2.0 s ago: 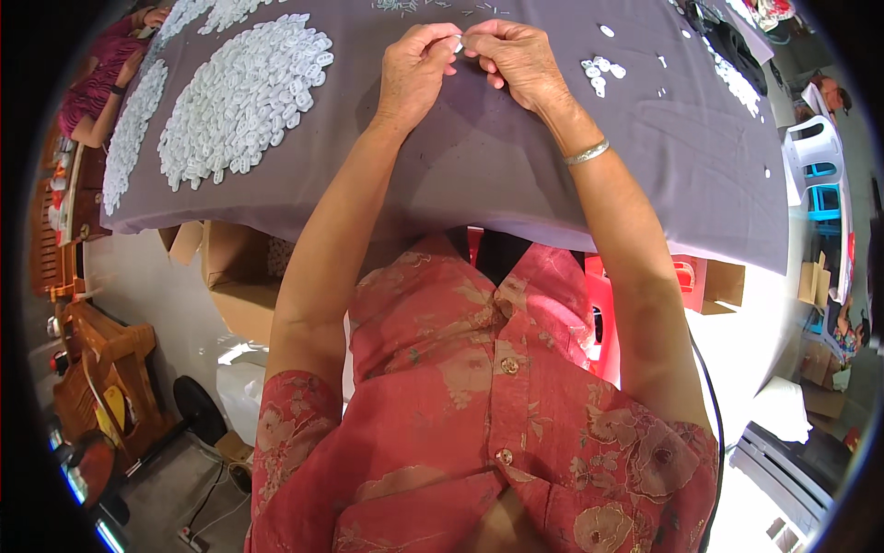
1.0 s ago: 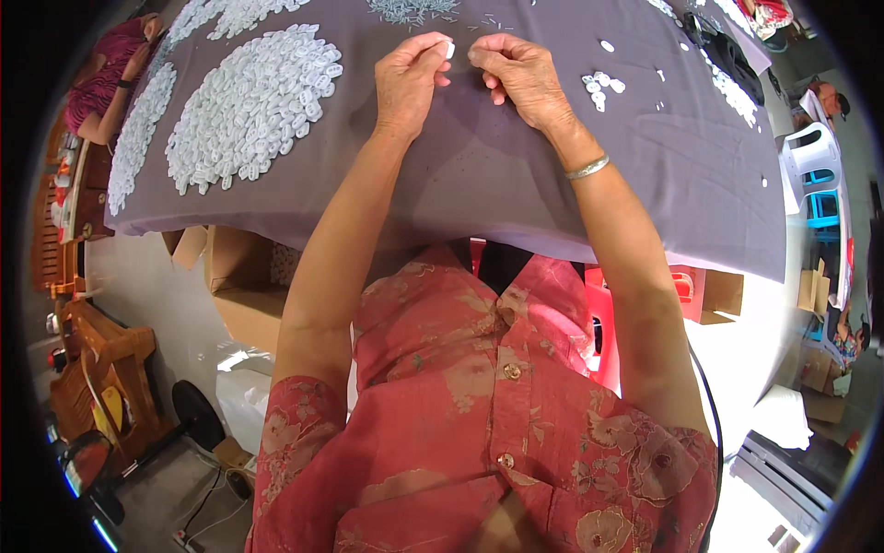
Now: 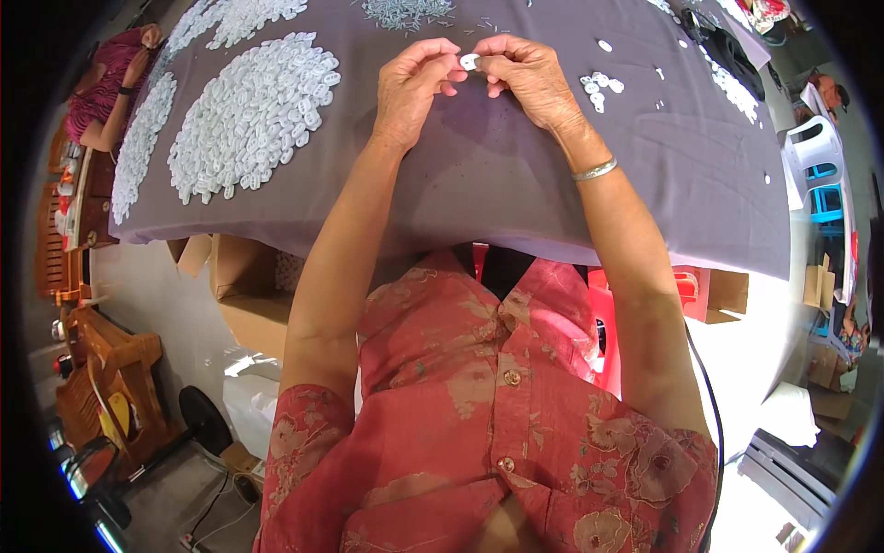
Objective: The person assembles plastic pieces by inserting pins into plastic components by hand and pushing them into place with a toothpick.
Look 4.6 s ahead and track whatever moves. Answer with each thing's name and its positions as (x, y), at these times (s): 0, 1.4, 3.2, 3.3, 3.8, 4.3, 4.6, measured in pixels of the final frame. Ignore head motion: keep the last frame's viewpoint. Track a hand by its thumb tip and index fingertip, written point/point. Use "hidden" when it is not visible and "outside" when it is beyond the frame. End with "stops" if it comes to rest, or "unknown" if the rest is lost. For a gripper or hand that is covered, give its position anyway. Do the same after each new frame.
white oval plastic piece: (470, 61) (470, 60) (481, 66) (509, 52) (487, 70) (498, 83) (498, 88)
left hand: (454, 57)/(458, 49) (464, 66)/(453, 41) (461, 80)/(453, 56) (466, 86)/(461, 63) (486, 74)/(490, 62) (487, 83)/(490, 63) (488, 88)/(483, 60)
right hand: (480, 60)/(474, 55) (483, 58)/(474, 57) (498, 61)/(492, 56) (515, 51)/(512, 47) (514, 79)/(504, 72) (518, 79)/(506, 66) (511, 84)/(501, 79)

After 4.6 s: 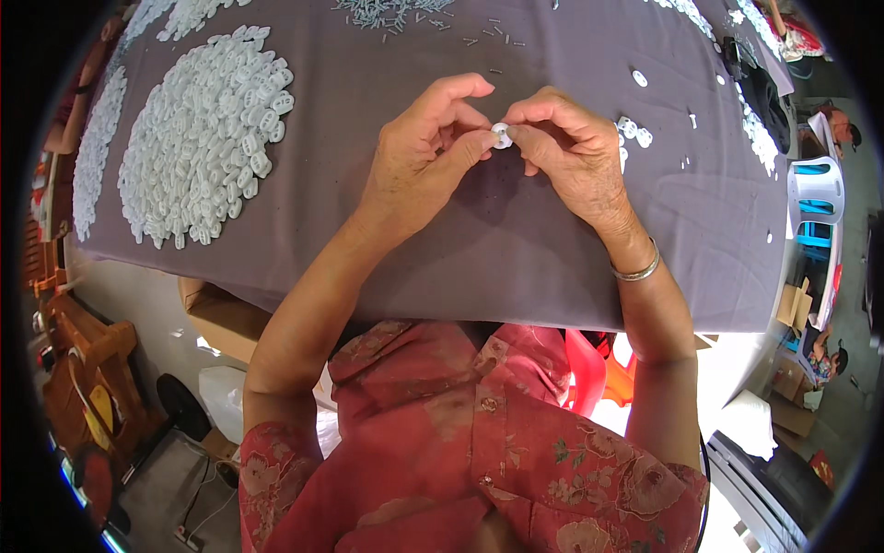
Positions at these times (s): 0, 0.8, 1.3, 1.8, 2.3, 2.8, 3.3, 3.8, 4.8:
white oval plastic piece: (501, 135) (488, 114) (481, 111) (479, 114) (483, 118) (483, 123) (483, 122) (483, 115) (483, 108)
left hand: (488, 135)/(486, 91) (484, 123)/(486, 97) (479, 117)/(486, 98) (477, 118)/(486, 103) (482, 120)/(487, 108) (481, 125)/(486, 114) (478, 127)/(484, 112) (478, 120)/(486, 105) (483, 116)/(485, 100)
right hand: (519, 129)/(507, 122) (514, 123)/(511, 117) (535, 122)/(542, 121) (518, 118)/(518, 112) (523, 123)/(517, 114) (518, 131)/(509, 122) (518, 120)/(511, 119) (517, 118)/(507, 109) (518, 115)/(513, 106)

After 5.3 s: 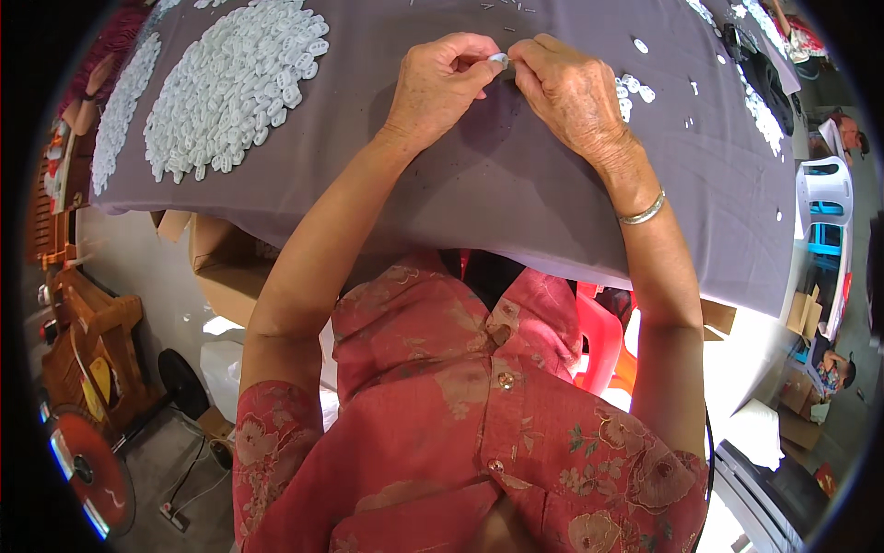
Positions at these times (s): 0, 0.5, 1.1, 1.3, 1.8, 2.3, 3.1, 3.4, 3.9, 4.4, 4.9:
white oval plastic piece: (499, 59) (498, 62) (496, 62) (492, 61) (495, 55) (488, 38) (495, 46) (496, 48) (496, 54) (496, 55) (503, 57)
left hand: (500, 63)/(499, 54) (499, 65)/(500, 56) (499, 58)/(499, 54) (494, 54)/(497, 53) (494, 55)/(497, 46) (481, 38)/(483, 31) (493, 51)/(495, 38) (493, 54)/(496, 42) (493, 61)/(496, 49) (497, 59)/(498, 52) (499, 54)/(500, 51)
right hand: (530, 66)/(525, 57) (523, 65)/(516, 54) (519, 65)/(518, 66) (517, 65)/(517, 69) (518, 66)/(517, 60) (531, 56)/(532, 52) (520, 57)/(520, 49) (520, 61)/(520, 53) (510, 68)/(513, 63) (513, 64)/(515, 59) (519, 58)/(525, 58)

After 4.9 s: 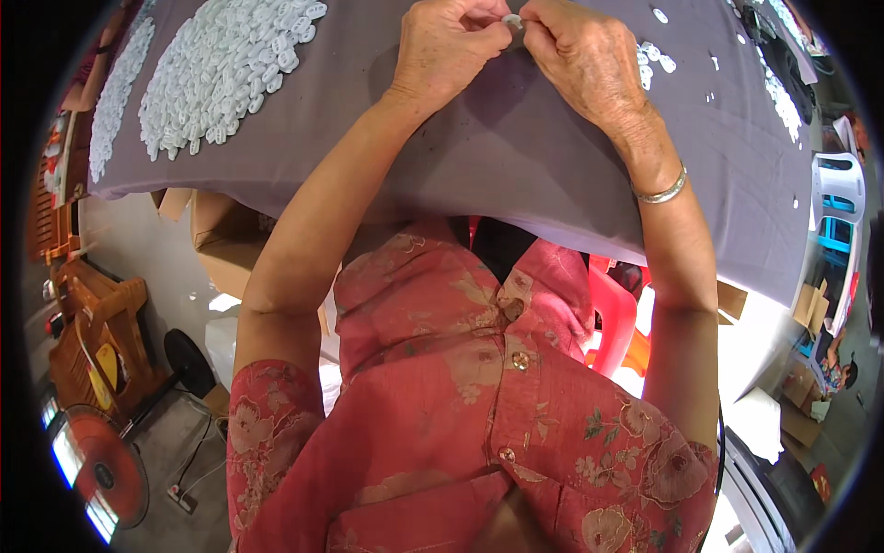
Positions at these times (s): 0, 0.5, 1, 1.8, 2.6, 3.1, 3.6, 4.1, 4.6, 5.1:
white oval plastic piece: (512, 21) (504, 15) (502, 13) (511, 28) (508, 15) (504, 3) (520, 32) hidden hidden hidden
wooden toothpick: hidden hidden hidden hidden (532, 16) (533, 41) (539, 47) (545, 54) stops
left hand: (508, 18)/(509, 15) (502, 16)/(505, 13) (500, 14)/(504, 14) (511, 28)/(511, 25) (507, 13)/(508, 11) (503, 5)/outside (506, 35)/(506, 1) (507, 52)/(513, 31) (508, 52)/(513, 31) (507, 44)/(513, 27)
right hand: (530, 19)/(536, 19) (532, 21)/(532, 18) (521, 29)/(517, 21) (533, 26)/(542, 29) (562, 18)/(557, 21) (551, 37)/(548, 27) (520, 38)/(522, 25) outside outside (677, 25)/(676, 26)

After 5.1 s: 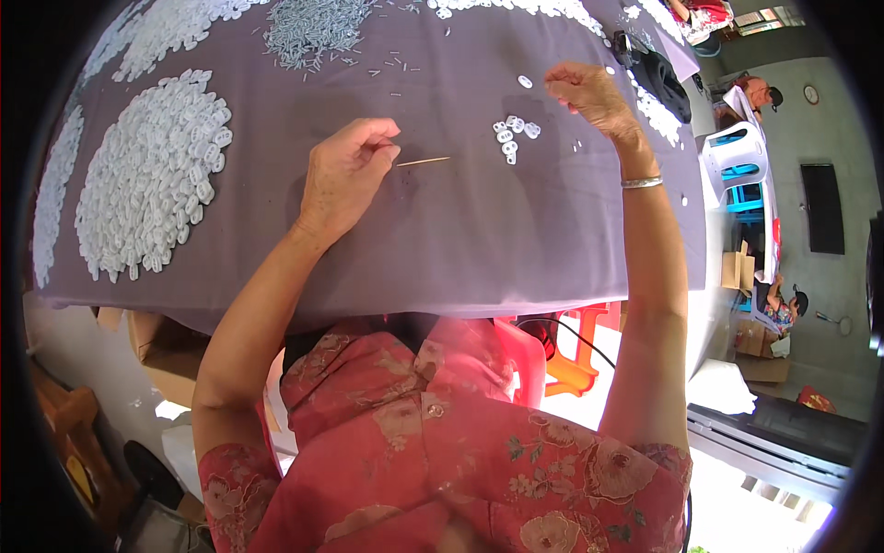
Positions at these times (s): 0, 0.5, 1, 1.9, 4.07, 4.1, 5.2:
small white plastic piece with hole: (499, 127) (499, 127) (478, 117) (370, 125) (359, 130) stops
left hand: (391, 151)/(394, 133) (392, 150)/(396, 132) (394, 143)/(397, 125) (373, 121)/(359, 89) (362, 124)/(352, 95) (363, 123)/(353, 94) (370, 122)/(355, 87)
right hand: (546, 86)/(545, 85) (514, 125)/(513, 115) (485, 107)/(491, 104) (385, 106)/(380, 96) (411, 87)/(403, 78) (421, 77)/(415, 68) (385, 91)/(379, 93)

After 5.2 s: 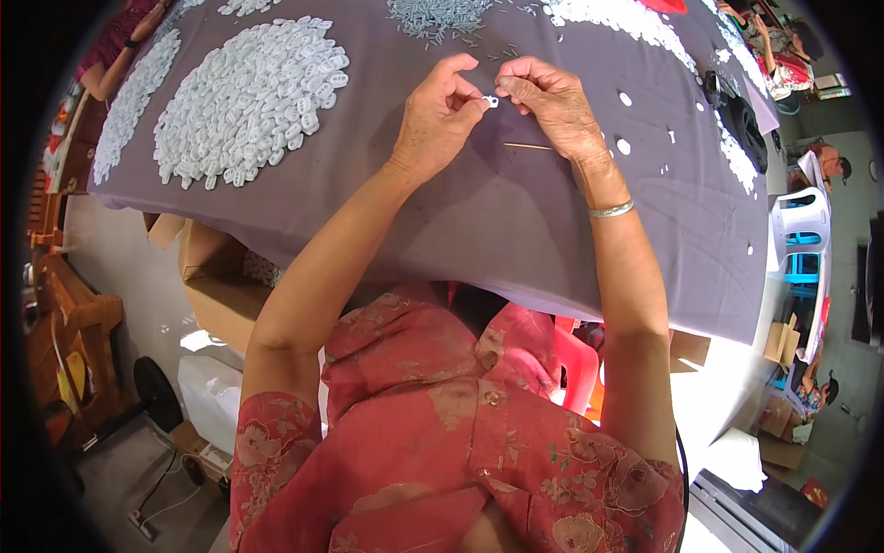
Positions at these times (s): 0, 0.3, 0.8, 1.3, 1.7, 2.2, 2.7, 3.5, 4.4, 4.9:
small white plastic piece with hole: (490, 101) (492, 105) (493, 109) (490, 109) (488, 104) (483, 95) (473, 88) (482, 97) stops
small grey pin: (497, 86) (494, 98) (490, 102) (487, 103) (485, 99) (483, 86) (476, 81) (483, 89) stops
small white plastic piece: hidden hidden hidden hidden hidden hidden (584, 138) (584, 138) (577, 108) (565, 115)
left hand: (485, 104)/(475, 69) (485, 107)/(480, 71) (483, 110)/(478, 72) (481, 108)/(470, 74) (481, 102)/(464, 71) (477, 96)/(456, 65) (469, 93)/(456, 57) (474, 98)/(465, 63) (478, 96)/(469, 68) (480, 97)/(474, 66)
right hand: (505, 78)/(498, 79) (497, 83)/(494, 86) (493, 91)/(497, 94) (486, 92)/(492, 99) (488, 86)/(490, 94) (504, 86)/(499, 92) (486, 91)/(482, 93) (609, 132)/(609, 130) (581, 113)/(587, 109) (577, 118)/(574, 108)

